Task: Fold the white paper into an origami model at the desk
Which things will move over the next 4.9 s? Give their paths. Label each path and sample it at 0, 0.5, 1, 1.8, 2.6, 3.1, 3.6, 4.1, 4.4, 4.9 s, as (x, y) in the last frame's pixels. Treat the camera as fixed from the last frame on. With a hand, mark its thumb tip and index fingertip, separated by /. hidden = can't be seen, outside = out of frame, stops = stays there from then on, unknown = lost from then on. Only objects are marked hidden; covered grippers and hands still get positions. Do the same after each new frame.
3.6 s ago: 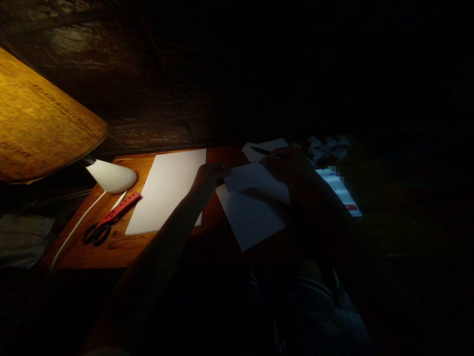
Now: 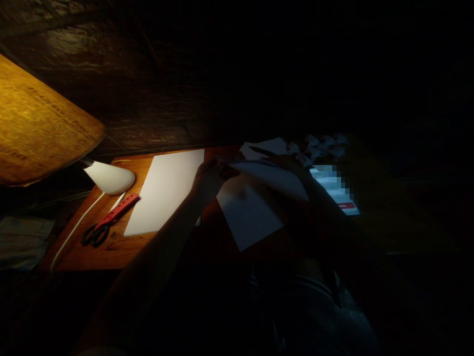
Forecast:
white paper sheet with folded edge: (268, 176) (252, 171) (245, 170) (244, 186) (246, 180) (245, 183) (243, 184) (244, 184) (247, 189) (249, 194)
left hand: (225, 159)/(224, 161) (229, 161)/(226, 162) (225, 163)/(221, 158) (223, 173)/(224, 159) (232, 164)/(228, 164) (216, 152)/(224, 158) (230, 171)/(223, 158) (227, 168)/(220, 162) (235, 178)/(236, 160) (256, 200)/(255, 178)

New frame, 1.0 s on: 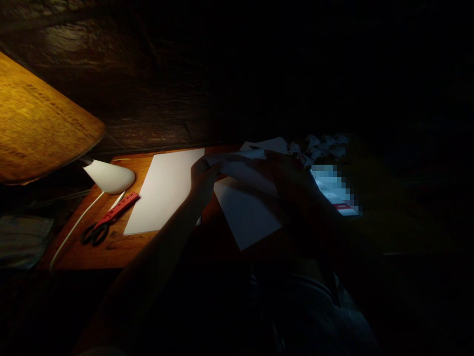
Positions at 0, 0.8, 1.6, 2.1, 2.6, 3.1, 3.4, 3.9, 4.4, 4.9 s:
white paper sheet with folded edge: (246, 170) (244, 186) (246, 180) (246, 183) (243, 183) (244, 184) (247, 189) (249, 193) stops
left hand: (225, 163)/(222, 158) (223, 173)/(225, 159) (232, 163)/(228, 164) (217, 152)/(224, 157) (230, 170)/(223, 157) (228, 168)/(220, 162) (236, 178)/(236, 160) (256, 200)/(255, 177) stops
right hand: (252, 156)/(251, 156) (257, 156)/(261, 162) (260, 150)/(269, 157) (265, 159)/(259, 158) (257, 155)/(260, 160) (256, 160)/(258, 159) (260, 172)/(258, 168) (259, 183)/(255, 171) (260, 190)/(254, 170) (260, 192)/(253, 170)

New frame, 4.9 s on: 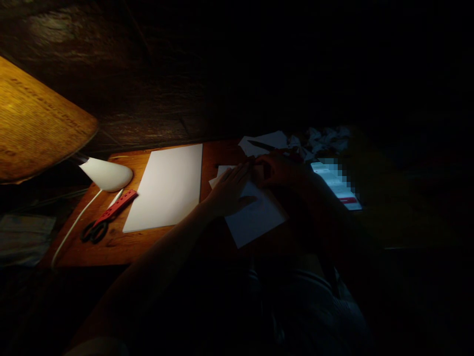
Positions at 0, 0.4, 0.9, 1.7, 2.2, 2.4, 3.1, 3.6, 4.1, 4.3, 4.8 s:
right hand: (259, 187)/(252, 165) (260, 186)/(252, 166) (259, 188)/(250, 167) (260, 184)/(261, 177) (259, 190)/(258, 170) (258, 189)/(258, 171) (260, 189)/(259, 172) (260, 189)/(258, 170) (259, 189)/(257, 168) (259, 189)/(256, 167) (259, 188)/(251, 166)

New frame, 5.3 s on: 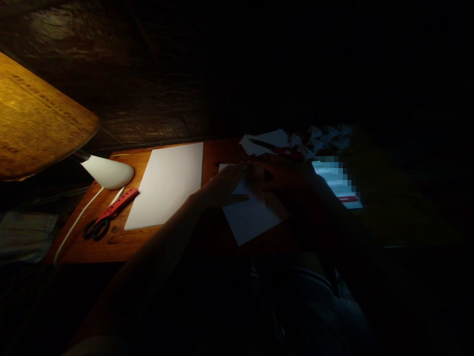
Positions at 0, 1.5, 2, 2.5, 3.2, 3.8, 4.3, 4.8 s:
white paper sheet with folded edge: (244, 185) (242, 187) (241, 188) (242, 184) (238, 186) (241, 182) (243, 186) (240, 205)
left hand: (249, 199)/(250, 168) (250, 198)/(249, 170) (244, 196)/(249, 167) (234, 184)/(234, 160) (220, 170)/(220, 164) (216, 156)/(212, 158) (224, 160)/(219, 163) (240, 173)/(235, 176)
right hand: (259, 187)/(247, 163) (260, 187)/(255, 175) (254, 193)/(253, 189) (260, 193)/(256, 187) (256, 174)/(253, 172) (255, 156)/(256, 159) (252, 161)/(256, 161) (248, 175)/(247, 177)

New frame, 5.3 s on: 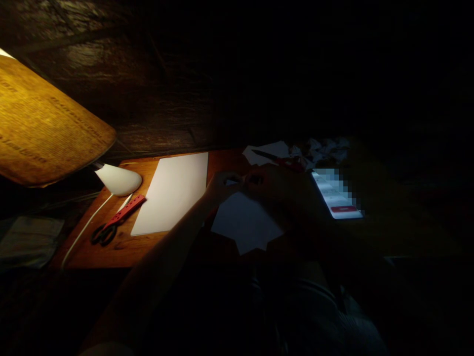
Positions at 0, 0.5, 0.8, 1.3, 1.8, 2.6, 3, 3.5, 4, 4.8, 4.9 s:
white paper sheet with folded edge: (243, 215) (236, 205) (236, 199) (241, 203) (242, 209) (256, 203) (255, 198) (249, 184) (239, 189) (243, 184) (243, 185)
left hand: (242, 186)/(242, 186) (231, 176)/(229, 177) (225, 172)/(222, 173) (234, 177)/(232, 178) (236, 182)/(235, 183) (228, 181)/(228, 182) (225, 173)/(225, 170) (237, 182)/(234, 165) (226, 162)/(221, 162) (231, 167)/(226, 163) (233, 171)/(228, 164)
right hand: (247, 186)/(245, 187) (251, 180)/(253, 182) (260, 174)/(260, 176) (255, 177)/(255, 179) (249, 182)/(246, 181) (261, 178)/(264, 179) (264, 172)/(268, 174) (257, 167)/(260, 166) (255, 167)/(257, 162) (255, 170)/(256, 157) (254, 171)/(254, 156)

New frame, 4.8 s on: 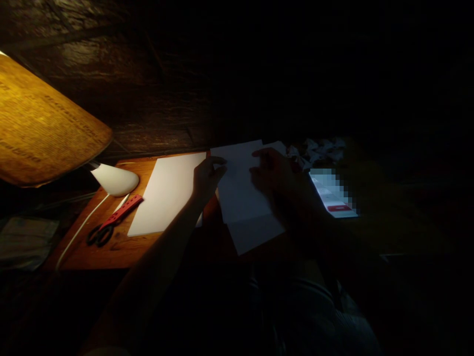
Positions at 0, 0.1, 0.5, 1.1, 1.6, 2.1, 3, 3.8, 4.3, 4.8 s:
white paper sheet with folded edge: (241, 184) (240, 185) (241, 184) (241, 189) (240, 197) (237, 215) (235, 202) (239, 208) (235, 211) (237, 211)
left hand: (228, 167)/(223, 163) (231, 171)/(225, 164) (232, 168)/(223, 159) (229, 165)/(220, 165) (232, 169)/(227, 172) (242, 184)/(239, 185) (227, 175)/(222, 177) (235, 182)/(234, 183) stops
right hand: (253, 170)/(253, 157) (252, 171)/(252, 156) (252, 166)/(252, 159) (254, 162)/(258, 165) (249, 171)/(254, 173) (247, 186)/(245, 189) (252, 177)/(255, 180) (249, 182)/(248, 183) (253, 176)/(250, 179) (249, 181)/(246, 181)

